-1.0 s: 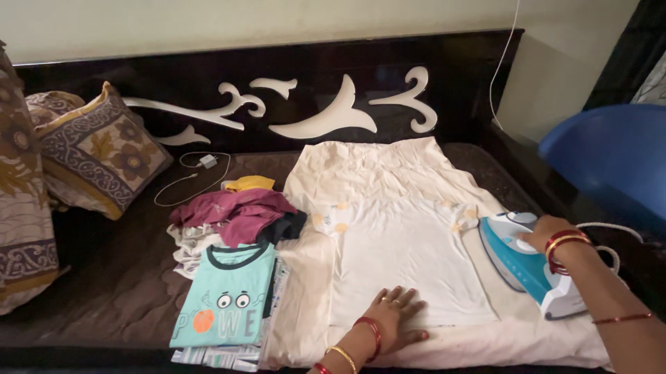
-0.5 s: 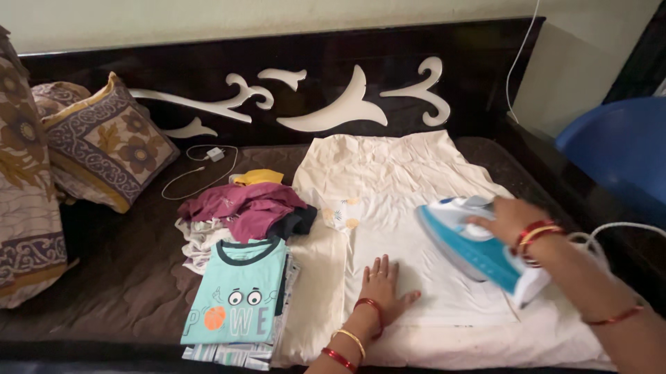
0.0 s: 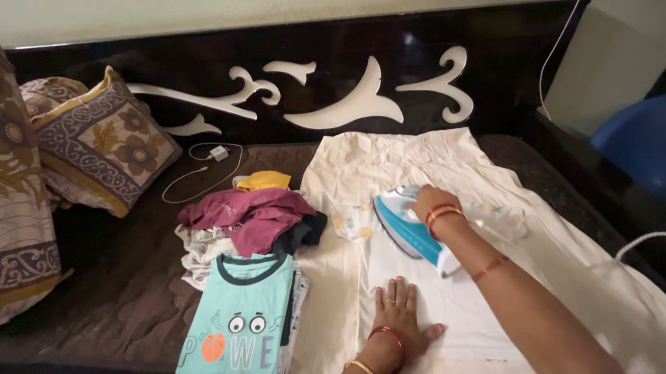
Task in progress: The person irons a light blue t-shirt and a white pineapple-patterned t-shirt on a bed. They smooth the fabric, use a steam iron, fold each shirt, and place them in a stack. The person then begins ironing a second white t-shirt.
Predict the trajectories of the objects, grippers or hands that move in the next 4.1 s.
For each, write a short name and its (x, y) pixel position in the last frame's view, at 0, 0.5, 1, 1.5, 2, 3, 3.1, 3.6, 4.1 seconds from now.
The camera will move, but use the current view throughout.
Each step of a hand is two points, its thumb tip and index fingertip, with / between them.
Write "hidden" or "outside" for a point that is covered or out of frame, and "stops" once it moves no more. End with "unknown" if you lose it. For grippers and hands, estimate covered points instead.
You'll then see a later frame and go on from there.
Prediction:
teal and white steam iron: (413, 229) (483, 294) (493, 255) (471, 230) (500, 316) (452, 296) (458, 319) (502, 292) (469, 219)
left hand: (443, 326)/(409, 282) (421, 295)/(388, 261) (450, 320)/(428, 279) (449, 324)/(427, 282) (424, 332)/(384, 281) (353, 270)/(355, 264) (354, 271)/(356, 266) (421, 305)/(416, 277) (436, 316)/(418, 277)
right hand: (411, 206)/(427, 200) (485, 268)/(487, 253) (512, 228)/(514, 226) (487, 204)/(489, 204) (513, 290)/(516, 274) (460, 271)/(452, 254) (470, 295)/(458, 274) (516, 265)/(512, 249) (485, 196)/(485, 197)

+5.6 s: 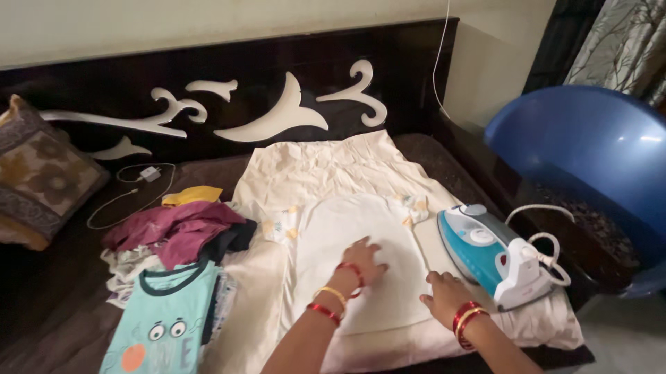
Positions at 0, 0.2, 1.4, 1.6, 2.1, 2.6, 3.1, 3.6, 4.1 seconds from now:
teal and white steam iron: (492, 256) (492, 256) (492, 256) (492, 256) (492, 256) (492, 256) (492, 256) (492, 256) (478, 257)
white pineapple-patterned t-shirt: (354, 260) (354, 260) (340, 262) (336, 261) (339, 263) (338, 263) (333, 267) (328, 265) (328, 265)
left hand: (388, 267)/(379, 246) (430, 253)/(420, 234) (371, 212)/(370, 193) (366, 212)/(359, 189) (349, 218)/(344, 196) (344, 215)/(338, 201) (392, 246)/(379, 226) (421, 330)/(400, 282) (396, 351)/(390, 306)
right hand: (422, 295)/(428, 278) (428, 298)/(431, 285) (400, 310)/(396, 299) (392, 311)/(390, 301) (383, 320)/(376, 310) (375, 339)/(377, 319) (381, 343)/(392, 332) (421, 280)/(429, 283) (466, 214)/(478, 207)

